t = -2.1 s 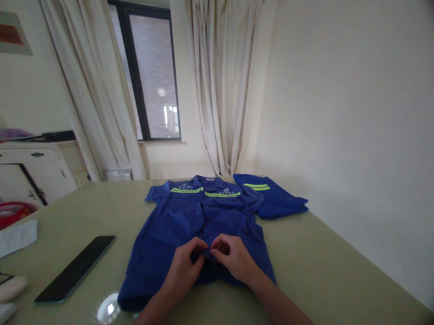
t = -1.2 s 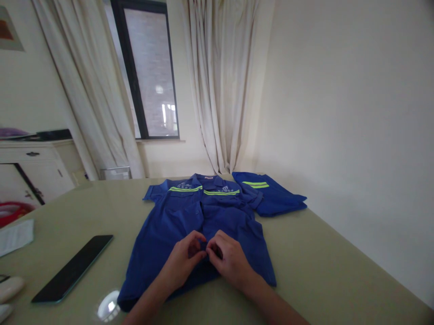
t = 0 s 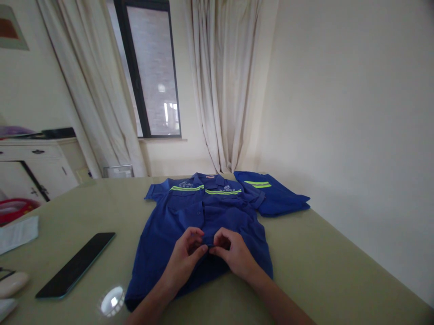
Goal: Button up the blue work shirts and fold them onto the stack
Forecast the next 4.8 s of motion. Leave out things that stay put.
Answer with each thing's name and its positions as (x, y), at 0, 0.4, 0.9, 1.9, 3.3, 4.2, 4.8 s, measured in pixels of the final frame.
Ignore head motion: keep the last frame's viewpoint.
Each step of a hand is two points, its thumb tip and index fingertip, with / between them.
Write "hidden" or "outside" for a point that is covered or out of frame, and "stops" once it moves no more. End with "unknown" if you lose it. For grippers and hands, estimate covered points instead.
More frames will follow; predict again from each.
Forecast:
blue work shirt with neon stripes: (204, 226) (204, 226) (203, 227) (203, 237) stops
left hand: (209, 245)/(204, 236) (208, 246)/(205, 236) (209, 253)/(214, 248) (198, 258)/(200, 259) (204, 251)/(210, 246) (205, 245)/(209, 245) (204, 250)/(209, 251)
right hand: (209, 250)/(216, 247) (208, 247)/(212, 247) (209, 240)/(213, 250) (203, 266)/(202, 247) (214, 252)/(213, 235) (215, 240)/(219, 242) (215, 253)/(210, 251)

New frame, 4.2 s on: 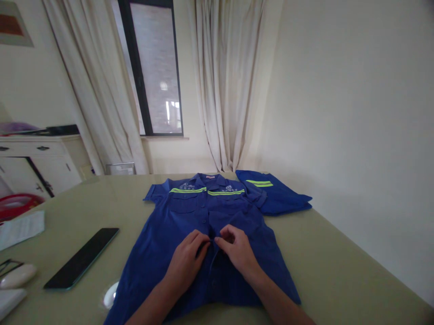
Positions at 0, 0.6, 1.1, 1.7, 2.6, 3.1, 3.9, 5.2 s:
blue work shirt with neon stripes: (206, 235) (206, 234) (207, 234) (206, 235) (207, 234) (207, 237) (208, 244) (209, 250)
left hand: (207, 243)/(211, 243) (206, 247)/(211, 248) (206, 246)/(211, 247) (206, 245)/(211, 246) (210, 246)/(213, 240) (208, 250)/(213, 241) (199, 262)/(208, 255) (206, 240)/(213, 238)
right hand: (217, 238)/(220, 239) (217, 250)/(212, 248) (213, 237)/(213, 250) (216, 247)/(213, 249) (215, 252)/(212, 251) (212, 247)/(214, 249) (208, 243)/(209, 233) (215, 247)/(207, 234)

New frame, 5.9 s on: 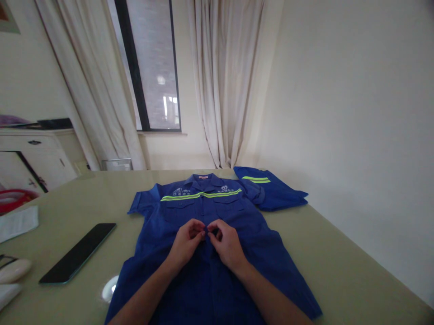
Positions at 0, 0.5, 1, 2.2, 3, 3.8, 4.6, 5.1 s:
blue work shirt with neon stripes: (207, 244) (207, 244) (207, 244) (207, 246) (205, 251) (208, 251) stops
left hand: (207, 232)/(205, 228) (205, 233)/(208, 229) (208, 231)/(206, 230) (203, 226)/(208, 229) (197, 239)/(199, 239) (203, 228)/(207, 226) (203, 227)/(207, 227) (207, 225)/(210, 225)
right hand: (211, 235)/(206, 230) (211, 235)/(208, 230) (211, 236)/(206, 232) (214, 228)/(209, 223) (213, 226)/(210, 228) (210, 229)/(210, 228) (212, 221)/(206, 228) (214, 228)/(210, 229)

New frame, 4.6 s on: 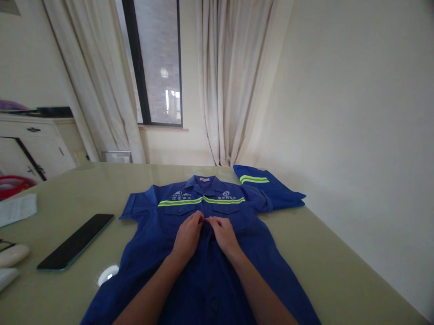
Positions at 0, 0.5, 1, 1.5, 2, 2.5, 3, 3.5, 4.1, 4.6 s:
left hand: (200, 223)/(205, 223) (204, 221)/(207, 221) (204, 225)/(210, 225) (206, 222)/(207, 223) (199, 245)/(205, 226) (202, 223)/(203, 220) (203, 219)/(204, 219) (202, 218)/(205, 217) (205, 215)/(204, 215) (206, 216)/(207, 219)
right hand: (210, 217)/(203, 223) (211, 224)/(207, 225) (210, 222)/(208, 224) (212, 219)/(208, 221) (205, 218)/(210, 223) (213, 214)/(209, 216) (208, 215)/(205, 215) (209, 221)/(205, 217) (208, 218)/(207, 218) (212, 213)/(209, 216)

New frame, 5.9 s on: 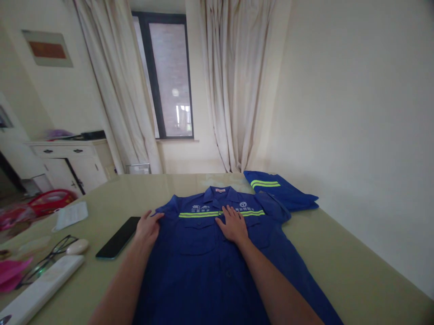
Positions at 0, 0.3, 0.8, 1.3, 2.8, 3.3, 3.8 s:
right hand: (216, 218)/(223, 207) (217, 218)/(222, 208) (231, 212)/(229, 205) (273, 207)/(278, 208) unknown

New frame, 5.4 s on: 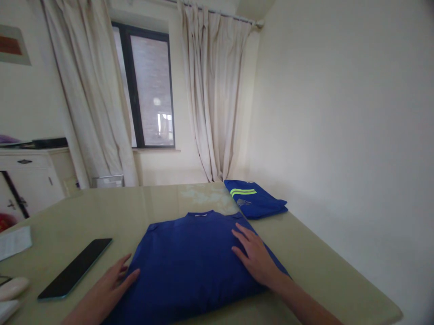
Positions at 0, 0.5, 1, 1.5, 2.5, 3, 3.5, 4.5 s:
blue work shirt with neon stripes: (198, 262) (200, 262) (217, 256) (220, 256) (227, 260) (235, 271) (259, 188) (257, 197)
left hand: (136, 267)/(133, 256) (122, 298)/(125, 279) (217, 220)/(215, 207) (224, 270)/(217, 247) outside/(259, 285) (182, 240)/(192, 242) (192, 235)/(193, 237) (194, 240)/(190, 252)
right hand: (235, 246)/(231, 230) (187, 247)/(192, 230) (235, 203)/(218, 215) (225, 225)/(224, 212) (191, 249)/(194, 245) (202, 245)/(201, 245) (264, 159)/(260, 161) (204, 236)/(201, 236)

